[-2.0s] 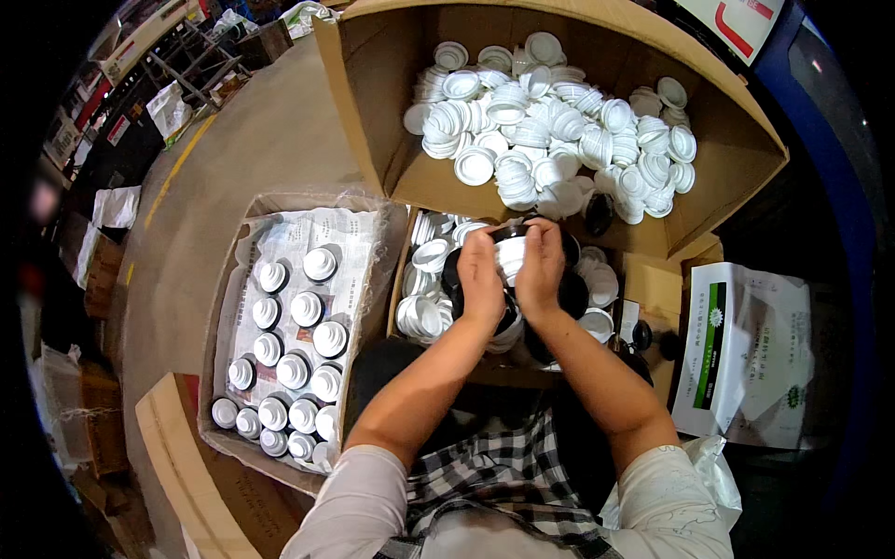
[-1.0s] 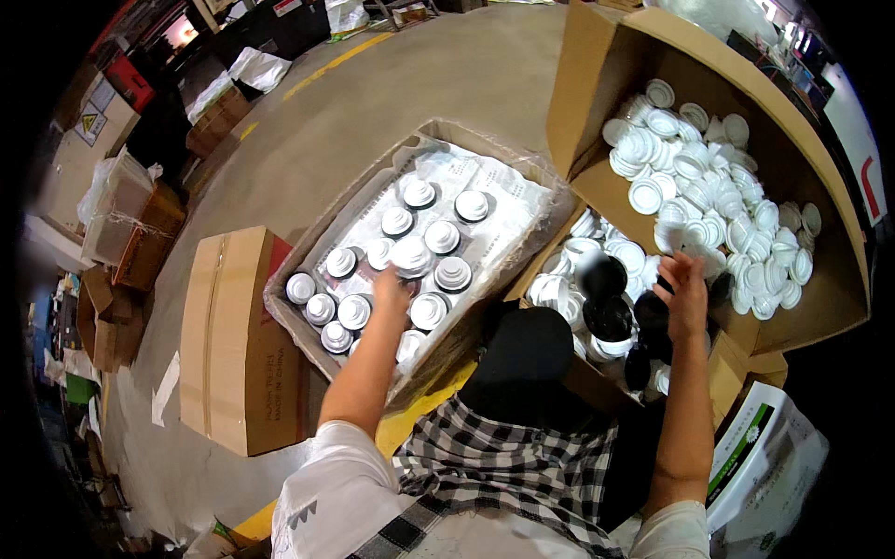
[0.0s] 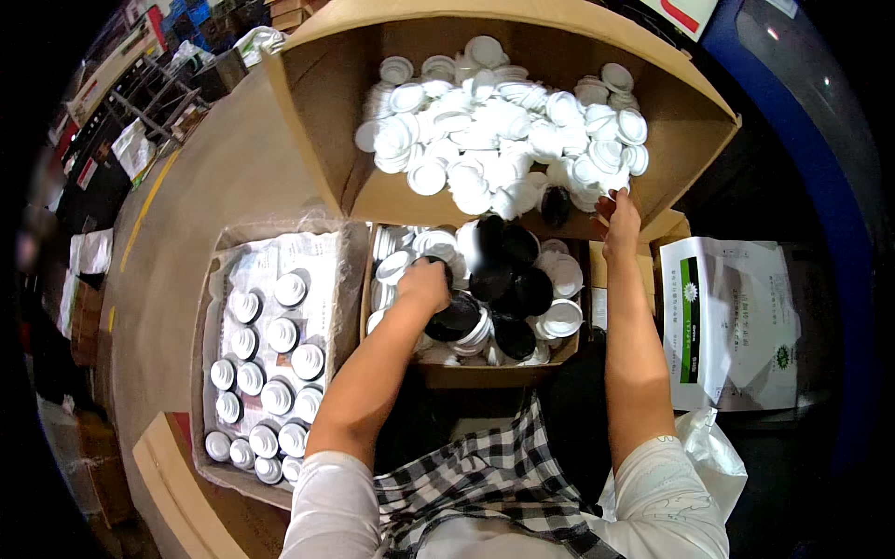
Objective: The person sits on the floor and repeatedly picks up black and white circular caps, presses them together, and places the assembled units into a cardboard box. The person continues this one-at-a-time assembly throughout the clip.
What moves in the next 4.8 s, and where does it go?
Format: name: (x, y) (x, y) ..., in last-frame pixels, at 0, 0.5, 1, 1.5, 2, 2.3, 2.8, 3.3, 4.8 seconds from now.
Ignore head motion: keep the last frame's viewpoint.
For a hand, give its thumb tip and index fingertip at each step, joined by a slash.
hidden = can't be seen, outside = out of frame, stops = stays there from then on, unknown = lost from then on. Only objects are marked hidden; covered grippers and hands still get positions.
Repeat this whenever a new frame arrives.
black round cap: (434, 274) (432, 273) (418, 241) (424, 232) (435, 242) (437, 237) (459, 246) (436, 252) (424, 240)
white stepped cap: hidden hidden hidden (440, 196) (475, 231) (437, 216) (474, 220) (461, 235) (425, 240)
left hand: (442, 296)/(435, 275) (429, 285)/(412, 280) (402, 246)/(410, 233) (390, 233)/(426, 217) (403, 245)/(442, 223) (406, 244)/(444, 221) (422, 248)/(458, 230) (401, 246)/(442, 231) (434, 256)/(433, 223)
right hand: (621, 189)/(606, 191) (582, 204)/(585, 198) (566, 177)/(569, 179) (504, 188)/(490, 171) (542, 213)/(495, 222) (502, 248)/(490, 210) (514, 233)/(512, 204) (496, 270)/(495, 226) (469, 289)/(467, 244)

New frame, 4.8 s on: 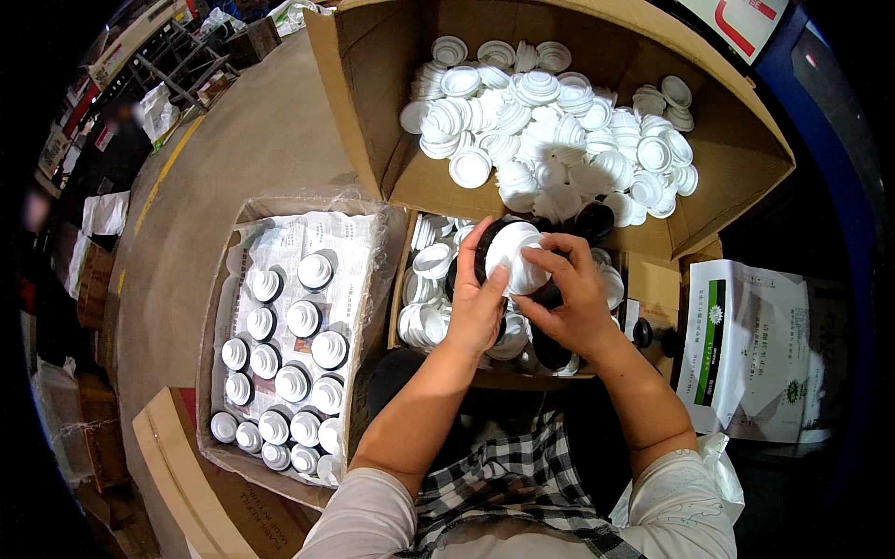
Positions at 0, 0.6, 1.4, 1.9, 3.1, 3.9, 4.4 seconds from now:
black round cap: (503, 252) (542, 263) (333, 291) (345, 303) stops
white stepped cap: (517, 257) (550, 271) (332, 286) (344, 300) stops
black round cap: hidden hidden (472, 272) (475, 273) (509, 260) (504, 241) (515, 240)
left hand: (495, 261)/(491, 221) (549, 286)/(532, 244) (321, 280)/(322, 288) (475, 255)/(456, 223) (467, 241)/(505, 233) (460, 238)/(489, 202) (481, 243)/(499, 211)
right hand: (524, 298)/(531, 252) (575, 227)/(548, 239) (596, 207)/(570, 212) (593, 205)/(576, 212) (537, 241)/(537, 220) (532, 277)/(559, 234) (516, 287)/(552, 245)

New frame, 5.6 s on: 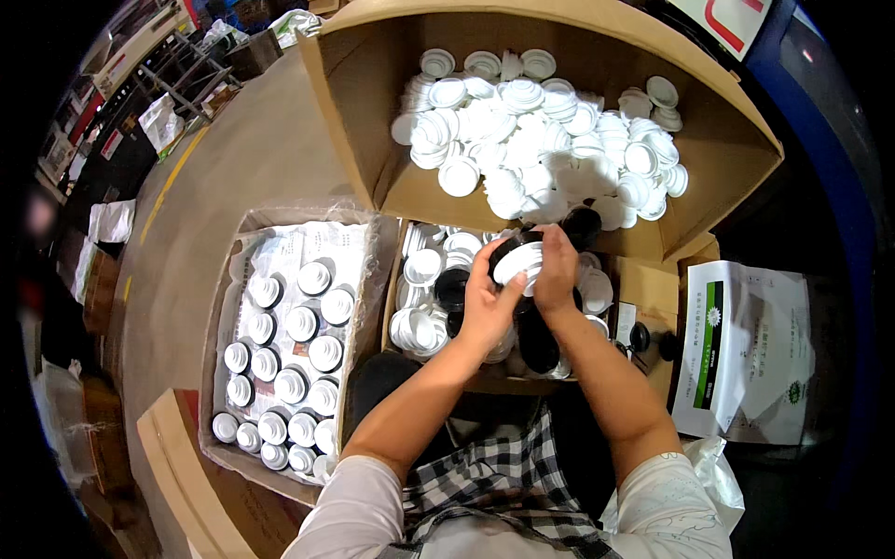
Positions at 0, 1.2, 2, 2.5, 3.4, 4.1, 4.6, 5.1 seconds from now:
black round cap: (515, 256) (343, 258) stops
white stepped cap: (520, 266) (341, 256) stops
black round cap: (452, 288) (452, 288) (456, 287) (458, 287) (481, 260) (480, 257) (477, 258) (471, 261)
white stepped cap: hidden hidden (496, 255) (550, 241) (563, 244) (481, 261) (477, 262) (469, 263)
left hand: (523, 273)/(508, 241) (317, 251)/(314, 265) (454, 269)/(453, 262) (456, 289)/(436, 293) (435, 243)/(473, 234) (455, 257)/(474, 232) unknown
right hand: (553, 228)/(532, 234) (592, 203)/(569, 206) (492, 292)/(492, 230) (541, 224)/(515, 208) (546, 240)/(539, 200) (494, 293)/(506, 231) (493, 296)/(505, 233) (484, 298)/(496, 240)

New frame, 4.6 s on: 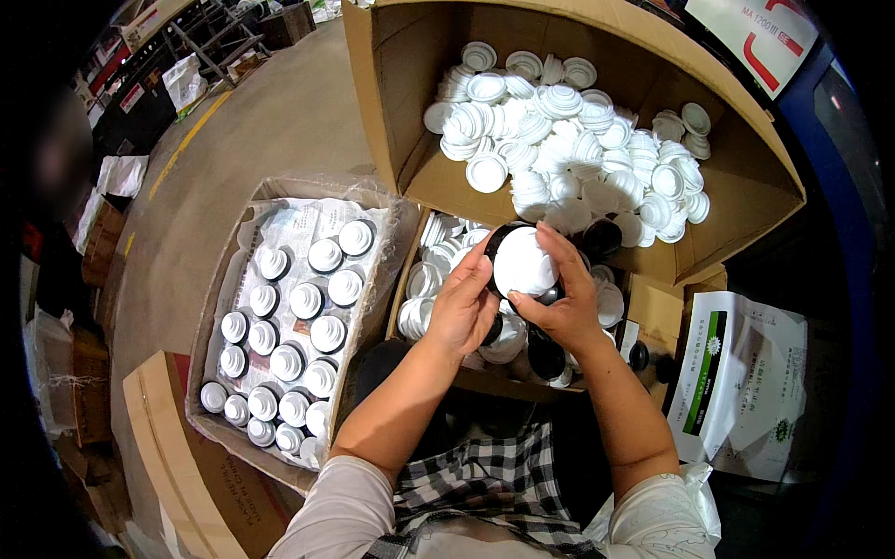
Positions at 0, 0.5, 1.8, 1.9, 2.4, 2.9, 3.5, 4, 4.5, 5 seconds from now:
black round cap: (512, 257) (507, 259) (293, 294) (291, 299) (300, 275) (286, 273) stops
white stepped cap: (524, 261) (517, 261) (290, 291) (287, 295) (298, 272) (284, 270) stops
black round cap: (601, 236) (601, 236) (601, 236) (601, 236) (601, 236) (601, 236) (608, 239) (596, 233) (529, 256) (512, 250)
white stepped cap: hidden hidden hidden hidden hidden hidden hidden (649, 208) (599, 241) (541, 256)
right hand: (516, 297)/(538, 235) (506, 298)/(528, 241) (558, 240)/(529, 244) (552, 242)/(525, 246) (557, 250)/(531, 254) (607, 213)/(619, 207) (648, 233)/(646, 215) (645, 227)/(660, 201) (640, 241)/(601, 222) (527, 294)/(565, 242)

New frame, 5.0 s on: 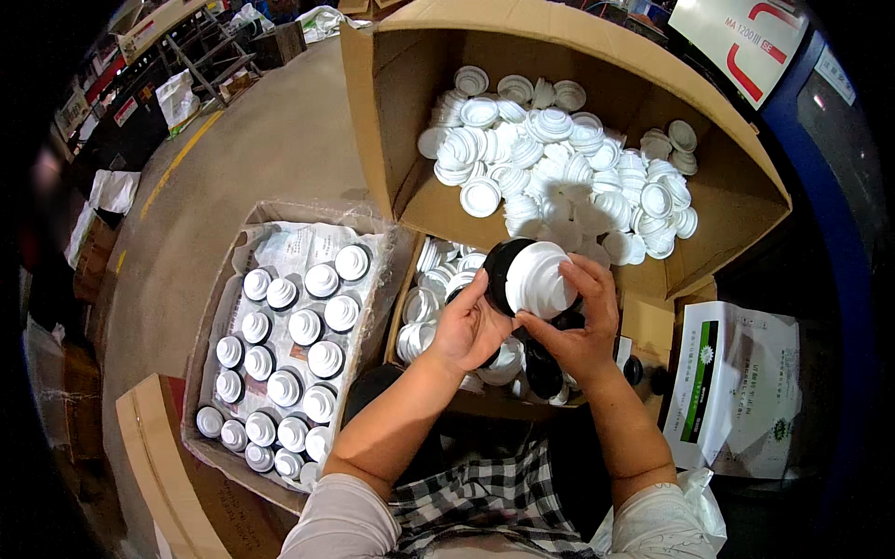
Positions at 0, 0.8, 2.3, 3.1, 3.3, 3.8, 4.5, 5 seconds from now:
black round cap: (512, 275) (509, 280) (270, 339) (296, 362) stops
white stepped cap: (540, 279) (522, 285) (269, 335) (294, 359) stops
left hand: (481, 269)/(521, 253) (520, 294)/(507, 257) (259, 341)/(265, 340) (269, 363)/(271, 365) (266, 365)/(265, 362) (341, 373)/(331, 351) (311, 342)/(302, 341) (538, 272)/(521, 259)
right hand: (528, 317)/(564, 266) (512, 322)/(538, 277) (561, 264)/(532, 270) (554, 272)/(525, 281) (566, 267)/(536, 275) (597, 260)/(562, 264) (591, 250)/(591, 246) (572, 252)/(582, 236)

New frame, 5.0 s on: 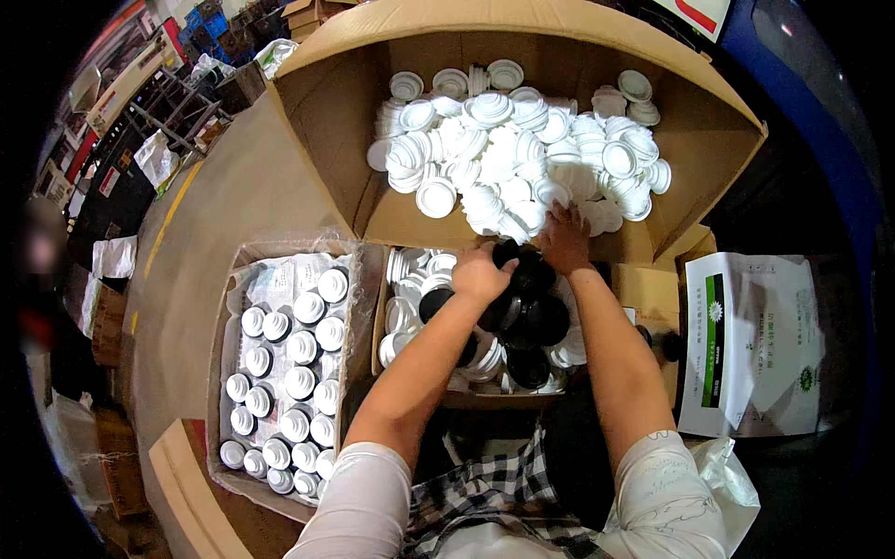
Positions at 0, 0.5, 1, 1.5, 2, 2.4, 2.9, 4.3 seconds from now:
black round cap: (506, 256) (443, 265) (437, 271) (438, 275) (438, 275) (437, 276) (466, 273) hidden
white stepped cap: hidden (504, 229) (478, 254) (456, 277) (455, 278) (452, 278) (471, 284) hidden
left hand: (506, 260)/(487, 251) (407, 260)/(434, 242) (396, 265)/(432, 245) (394, 267)/(436, 241) (394, 270)/(437, 242) (451, 284)/(439, 252) (433, 268)/(459, 280) (274, 409)/(260, 388)
right hand: (542, 233)/(551, 214) (535, 233)/(526, 202) (480, 289)/(487, 223) (460, 320)/(471, 252) (462, 320)/(471, 254) (459, 317)/(471, 245) (489, 254)/(482, 264) (493, 273)/(478, 281)

